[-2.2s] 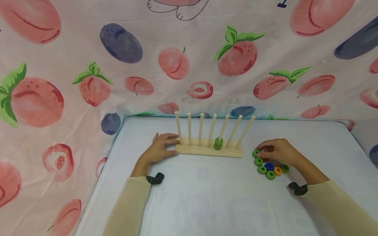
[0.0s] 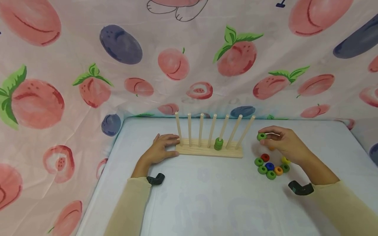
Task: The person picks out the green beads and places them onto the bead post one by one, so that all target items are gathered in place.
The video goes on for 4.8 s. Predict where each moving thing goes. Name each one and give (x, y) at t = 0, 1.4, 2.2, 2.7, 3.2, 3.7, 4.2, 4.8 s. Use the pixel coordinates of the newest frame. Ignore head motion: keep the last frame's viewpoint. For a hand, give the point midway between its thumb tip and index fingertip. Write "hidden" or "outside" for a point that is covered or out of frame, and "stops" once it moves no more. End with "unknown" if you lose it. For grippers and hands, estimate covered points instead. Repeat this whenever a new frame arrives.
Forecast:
green bead: (262, 137) (246, 107) (228, 115) (227, 118) (227, 118) (226, 118) (221, 137) (221, 137)
right hand: (260, 137) (245, 106) (227, 116) (225, 118) (225, 119) (225, 119) (225, 119) (228, 119)

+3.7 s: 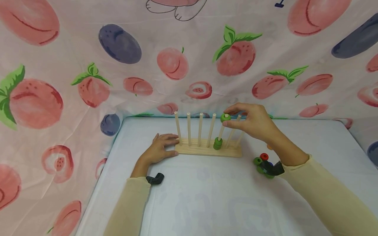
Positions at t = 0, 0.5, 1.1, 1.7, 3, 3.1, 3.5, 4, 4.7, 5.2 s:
green bead: (226, 118) (220, 137) stops
green bead: (258, 161) (258, 161) (258, 161) (258, 161) (258, 161) (258, 161) (258, 161) (255, 158) (255, 156) (257, 148)
right hand: (224, 119) (225, 119) (228, 118) (246, 121) (260, 159) (259, 160) (259, 161) (256, 158) (254, 156) (257, 149)

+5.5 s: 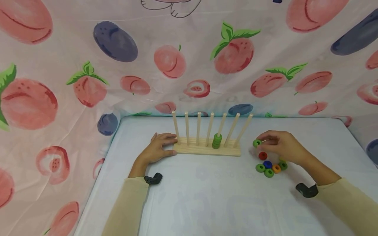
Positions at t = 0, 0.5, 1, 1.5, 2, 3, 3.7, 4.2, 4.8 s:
green bead: (257, 143) (258, 137) (261, 132) (262, 123) (263, 111) (232, 108) (225, 115) stops
right hand: (258, 144) (258, 137) (260, 133) (262, 124) (262, 110) (232, 108) (225, 116) stops

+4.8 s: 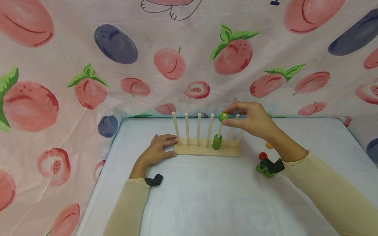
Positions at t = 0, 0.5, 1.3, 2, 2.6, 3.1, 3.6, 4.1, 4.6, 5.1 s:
green bead: (224, 117) (219, 134) stops
right hand: (224, 118) (224, 118) (237, 117) (258, 131) (275, 149) (281, 160) (284, 165) (283, 167) (283, 166) (282, 163)

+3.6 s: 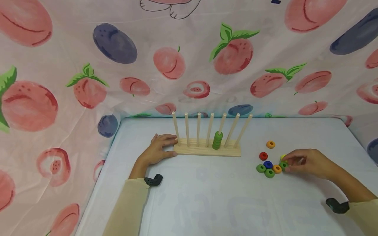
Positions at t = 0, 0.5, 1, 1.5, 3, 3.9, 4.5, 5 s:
green bead: (283, 166) (285, 167) (284, 166) (283, 162) (261, 135) (245, 111) (231, 113) (226, 113)
right hand: (285, 165) (284, 167) (284, 166) (283, 163) (261, 137) (246, 113) (232, 115) (227, 115)

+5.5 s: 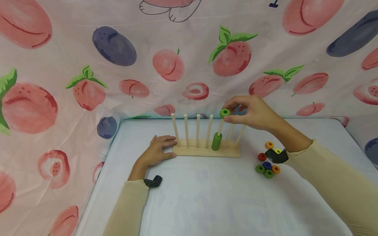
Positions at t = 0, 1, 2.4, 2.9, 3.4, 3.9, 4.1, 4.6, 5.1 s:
green bead: (225, 113) (223, 119) (219, 132) stops
right hand: (225, 116) (223, 119) (229, 121) (244, 124) (256, 138) (262, 154) (263, 159) (265, 169) (268, 173)

